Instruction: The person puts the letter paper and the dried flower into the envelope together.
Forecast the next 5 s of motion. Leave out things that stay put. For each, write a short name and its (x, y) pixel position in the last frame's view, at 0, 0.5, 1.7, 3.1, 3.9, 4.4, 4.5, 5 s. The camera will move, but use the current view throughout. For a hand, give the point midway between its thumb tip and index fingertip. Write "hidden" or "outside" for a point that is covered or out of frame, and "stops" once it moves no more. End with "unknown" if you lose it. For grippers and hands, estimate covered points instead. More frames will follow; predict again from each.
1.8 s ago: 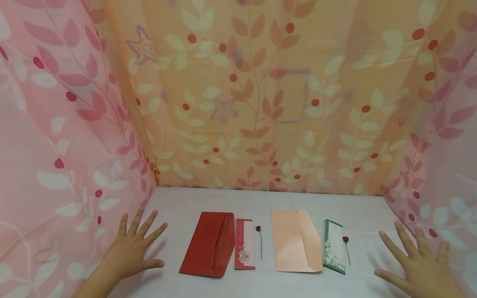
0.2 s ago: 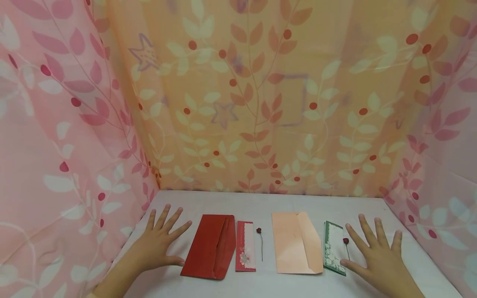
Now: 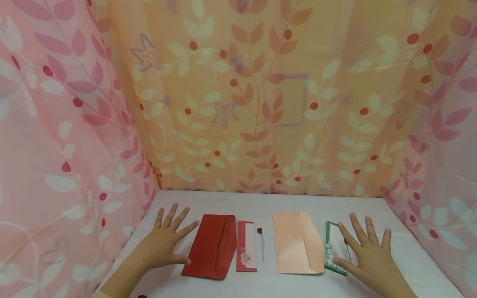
left hand: (192, 244) (202, 243) unknown
right hand: (337, 244) (320, 243) (283, 242) (242, 241) (227, 245) (223, 252) stops

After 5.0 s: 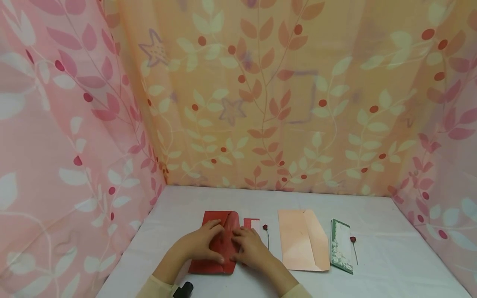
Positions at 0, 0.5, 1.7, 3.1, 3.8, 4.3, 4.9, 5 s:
right hand: (228, 249) (229, 250) (247, 245) (256, 252) (255, 249) (256, 248) (260, 241) (259, 242)

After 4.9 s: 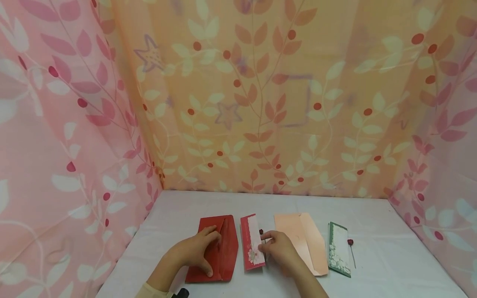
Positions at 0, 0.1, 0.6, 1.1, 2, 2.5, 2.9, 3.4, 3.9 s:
red-bordered letter paper: (253, 242) (251, 241) (239, 246) (234, 245) (224, 247) (224, 247) (223, 246) (221, 245) (220, 242)
right hand: (257, 245) (257, 246) (245, 249) (238, 245) (229, 249) (228, 247) (224, 242) (219, 243) (219, 245)

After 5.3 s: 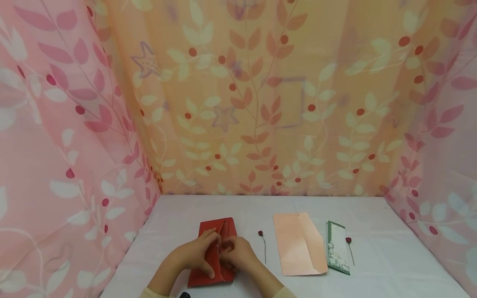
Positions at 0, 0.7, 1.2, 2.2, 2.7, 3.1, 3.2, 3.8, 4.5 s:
right hand: (219, 254) (227, 262) (228, 265) (260, 236) (263, 242) (262, 246) stops

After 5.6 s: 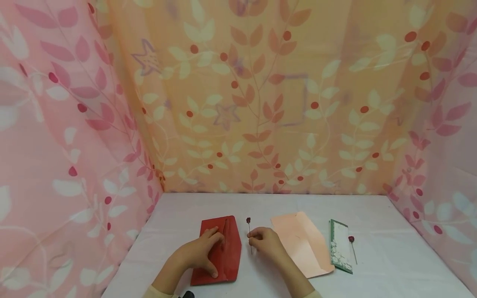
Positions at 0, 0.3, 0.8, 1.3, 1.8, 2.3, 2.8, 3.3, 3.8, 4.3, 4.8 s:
dried red flower: (250, 232) (243, 231) (236, 233) (229, 235) (226, 232) (225, 231) hidden hidden hidden hidden hidden
right hand: (248, 241) (241, 240) (234, 242) (228, 244) (224, 245) (221, 247) stops

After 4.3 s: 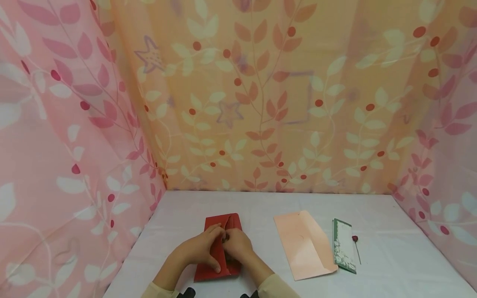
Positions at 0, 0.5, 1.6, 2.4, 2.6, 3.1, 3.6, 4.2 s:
left hand: (223, 255) (223, 254) (223, 255) (223, 255) (225, 258) (227, 255) (229, 250) (257, 247)
right hand: (223, 246) (222, 247) (237, 244) (244, 244) (245, 243) (247, 240) (257, 239) (278, 241)

